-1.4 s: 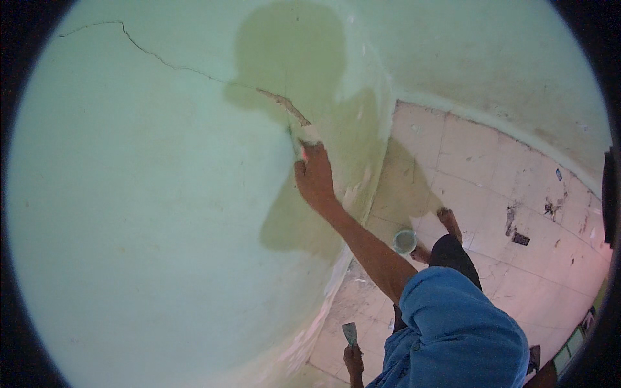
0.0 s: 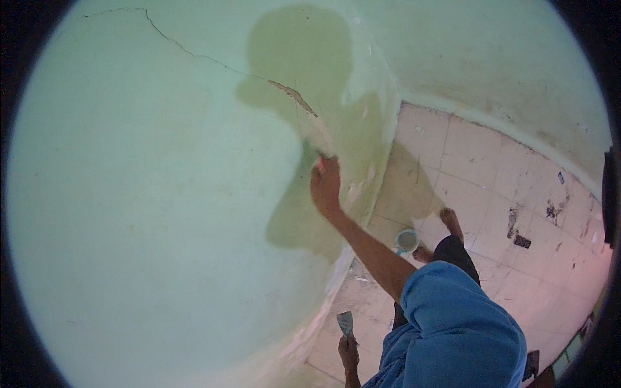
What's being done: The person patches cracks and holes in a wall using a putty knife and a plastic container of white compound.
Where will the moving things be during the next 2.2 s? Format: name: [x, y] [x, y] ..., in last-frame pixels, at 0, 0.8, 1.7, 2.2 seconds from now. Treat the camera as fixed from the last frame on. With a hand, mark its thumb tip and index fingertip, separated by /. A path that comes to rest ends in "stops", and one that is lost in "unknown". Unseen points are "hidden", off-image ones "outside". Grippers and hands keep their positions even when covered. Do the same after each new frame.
wide scraper with red grip: [321, 153] [300, 172] [361, 186] [363, 157]
putty knife with teal handle: [346, 327] [326, 295] [287, 259] [311, 270]
left hand: [351, 337]/[354, 340] [331, 309]/[338, 309] [294, 287]/[292, 274] [312, 286]/[305, 271]
right hand: [315, 173]/[314, 155] [308, 179]/[304, 170] [372, 204]/[369, 196] [368, 160]/[365, 156]

